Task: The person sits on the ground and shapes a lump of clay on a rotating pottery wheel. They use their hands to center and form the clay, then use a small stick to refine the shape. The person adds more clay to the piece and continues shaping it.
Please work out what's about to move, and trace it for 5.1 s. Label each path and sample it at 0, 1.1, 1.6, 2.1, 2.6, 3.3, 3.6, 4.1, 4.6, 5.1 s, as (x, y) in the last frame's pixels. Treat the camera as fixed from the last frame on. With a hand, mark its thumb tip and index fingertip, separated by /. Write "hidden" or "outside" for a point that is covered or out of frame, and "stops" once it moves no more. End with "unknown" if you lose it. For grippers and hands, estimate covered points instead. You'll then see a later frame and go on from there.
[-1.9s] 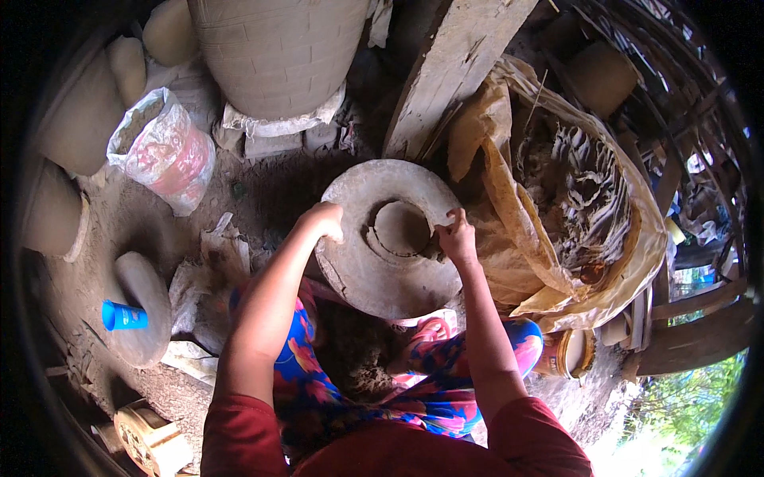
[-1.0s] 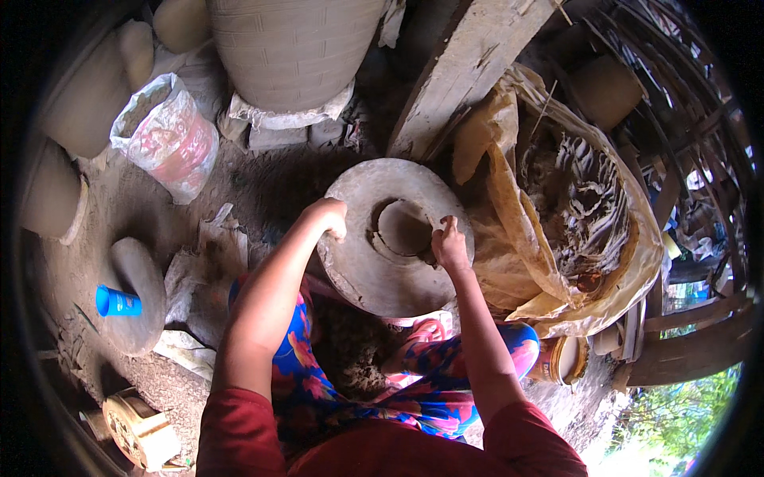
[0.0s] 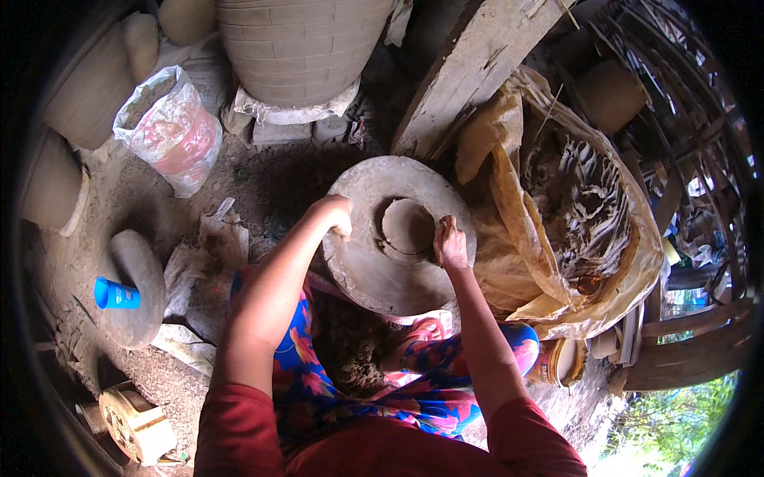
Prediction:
lump of wet clay: (438, 242) (436, 245) (438, 244) (440, 245) (441, 246) (462, 213) (374, 174) (316, 146) (346, 154) (341, 157)
left hand: (342, 241)/(335, 224) (340, 248)/(334, 229) (344, 227)/(336, 210) (345, 243)/(334, 225) (344, 220)/(333, 203) (400, 161)/(408, 173) (344, 134)/(384, 148) (279, 119)/(327, 108) (306, 125)/(353, 121) (306, 122)/(351, 117)
right hand: (439, 228)/(445, 220) (432, 263)/(440, 223) (429, 269)/(444, 203) (438, 267)/(436, 212) (437, 267)/(444, 204) (436, 240)/(478, 167) (496, 206)/(534, 154) (561, 348)/(561, 349) (550, 343)/(553, 342) (553, 347)/(553, 349)

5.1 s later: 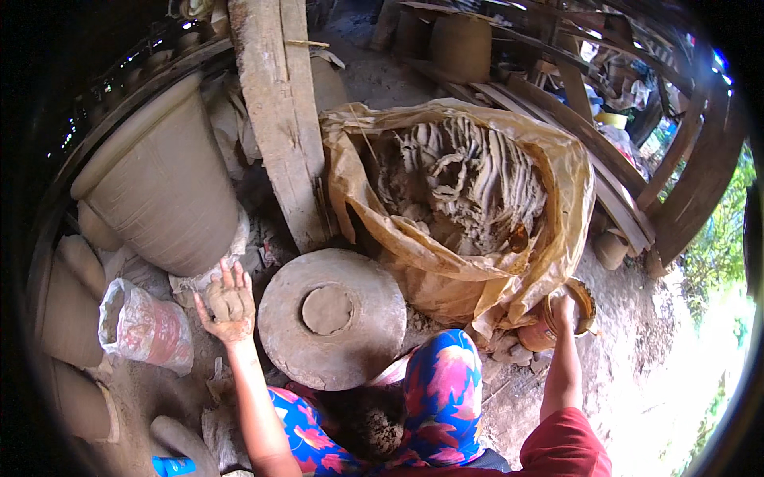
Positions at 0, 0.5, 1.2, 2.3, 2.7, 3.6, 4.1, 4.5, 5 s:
lump of wet clay: (227, 304) (223, 303) (226, 304) (238, 293) (237, 294) (233, 301) (245, 301) stops
left hand: (194, 295)/(212, 276) (192, 297)/(207, 279) (194, 298)/(210, 278) (204, 288)/(225, 271) (204, 288)/(223, 271) (200, 294)/(217, 277) (210, 290)/(229, 274) (211, 290)/(230, 274) (205, 289)/(223, 271)
right hand: (557, 300)/(559, 302) (559, 305)/(564, 303) (558, 201)/(564, 213) (439, 119)/(453, 115) (444, 129)/(463, 132) (428, 145)/(469, 120) (420, 167)/(454, 153) (418, 172)/(446, 171) (424, 186)/(444, 176)

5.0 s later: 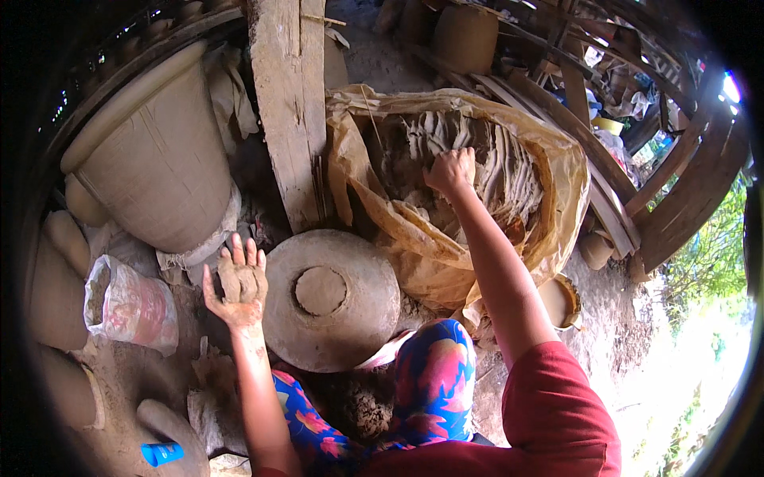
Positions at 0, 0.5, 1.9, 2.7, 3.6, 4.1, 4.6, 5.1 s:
lump of wet clay: (239, 280) (234, 280) (233, 289) (210, 290) (198, 295) (203, 291) (220, 284) (269, 271)
left hand: (202, 268)/(223, 249) (196, 268)/(217, 249) (192, 286)/(220, 241) (182, 290)/(193, 253) (168, 297)/(178, 259) (175, 299)/(179, 264) (183, 296)/(192, 258) (230, 277)/(234, 251)
right hand: (426, 173)/(446, 165) (433, 200)/(447, 171) (353, 189)/(354, 181) (409, 166)/(429, 153) (460, 170)/(480, 159) (465, 190)/(469, 180) (372, 182)/(381, 167) (247, 291)/(255, 254)

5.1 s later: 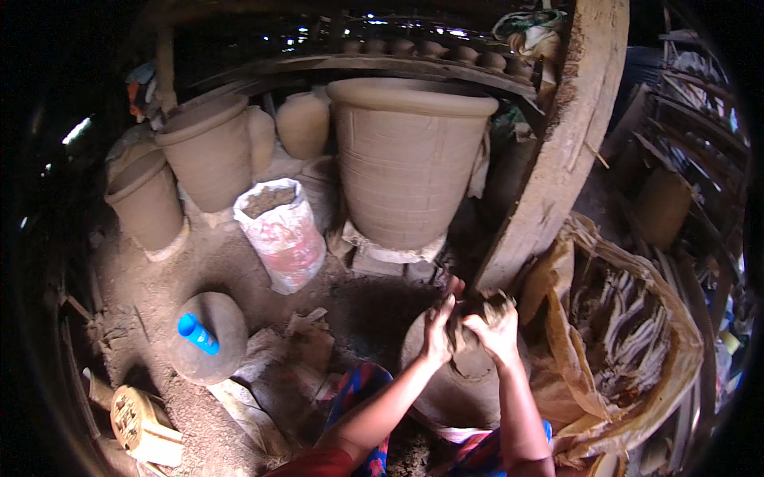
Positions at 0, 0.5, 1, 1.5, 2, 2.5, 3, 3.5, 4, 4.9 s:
lump of wet clay: (480, 315) (487, 334) (485, 339) (502, 329) (486, 329) (478, 345) (481, 363) (513, 331) (481, 321) (470, 345)
left hand: (443, 296)/(454, 281) (448, 300)/(475, 290) (447, 310)/(444, 290) (454, 298)/(470, 294) (459, 304)/(476, 303) (454, 303)/(473, 298) (467, 306)/(459, 282) (454, 306)/(458, 289) (452, 301)/(464, 293) (438, 311)/(455, 305)
right hand: (465, 317)/(482, 297) (498, 308)/(499, 308) (469, 341)/(474, 326) (534, 308)/(533, 298) (478, 342)/(509, 307) (485, 326)/(505, 345) (485, 346)/(482, 312) (546, 309)/(531, 304) (469, 330)/(502, 313) (450, 349)/(466, 323)

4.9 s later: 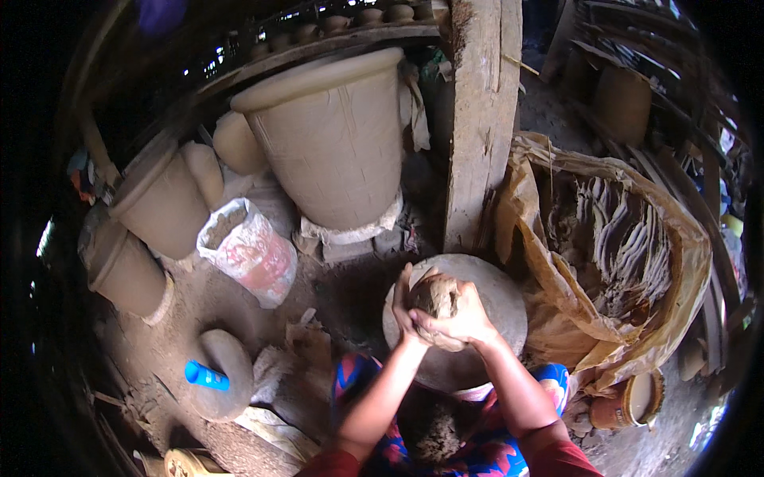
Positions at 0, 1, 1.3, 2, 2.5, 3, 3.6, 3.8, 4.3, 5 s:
lump of wet clay: (438, 306) (463, 300) (493, 297) (482, 302) (632, 301) (618, 295) (633, 302) (633, 303) (586, 303) (456, 305)
left hand: (396, 281)/(413, 268) (423, 267)/(444, 289) (446, 262)/(452, 240) (438, 259)/(435, 252) (330, 287)/(327, 286) (346, 341)/(331, 339) (352, 355)/(344, 355) (354, 351)/(346, 353) (336, 246)/(334, 235) (424, 287)/(432, 283)
right hand: (412, 319)/(425, 285) (445, 292)/(471, 273) (504, 260)/(507, 257) (467, 307)/(470, 274) (647, 283)/(654, 259) (614, 275)/(620, 260) (632, 279)/(634, 274) (628, 281)/(633, 272) (606, 285)/(605, 277) (454, 327)/(480, 267)

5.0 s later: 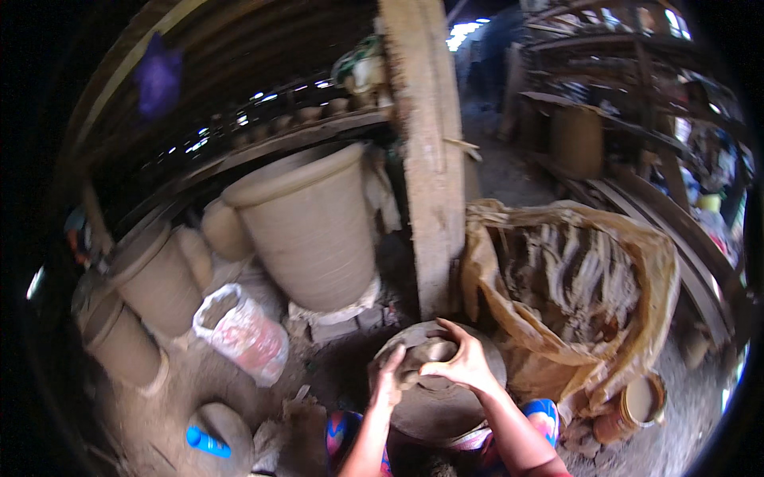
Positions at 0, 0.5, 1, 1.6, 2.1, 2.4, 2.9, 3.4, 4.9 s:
lump of wet clay: (425, 360) (415, 377) (429, 368) (438, 362) (405, 363) (406, 383) (396, 391) (401, 355) (435, 361)
left hand: (396, 349)/(404, 346) (377, 356)/(397, 361) (380, 354)/(413, 336) (400, 362)/(414, 351) (370, 353)/(380, 346) (360, 359)/(382, 353) (361, 369)/(366, 345) (372, 355)/(386, 337) (389, 361)/(398, 347)
right hand: (420, 376)/(439, 326) (397, 380)/(422, 372) (407, 378)/(420, 332) (422, 348)/(437, 338) (395, 367)/(420, 354) (394, 366)/(420, 373) (379, 390)/(383, 373) (396, 362)/(417, 333) (415, 350)/(438, 332)

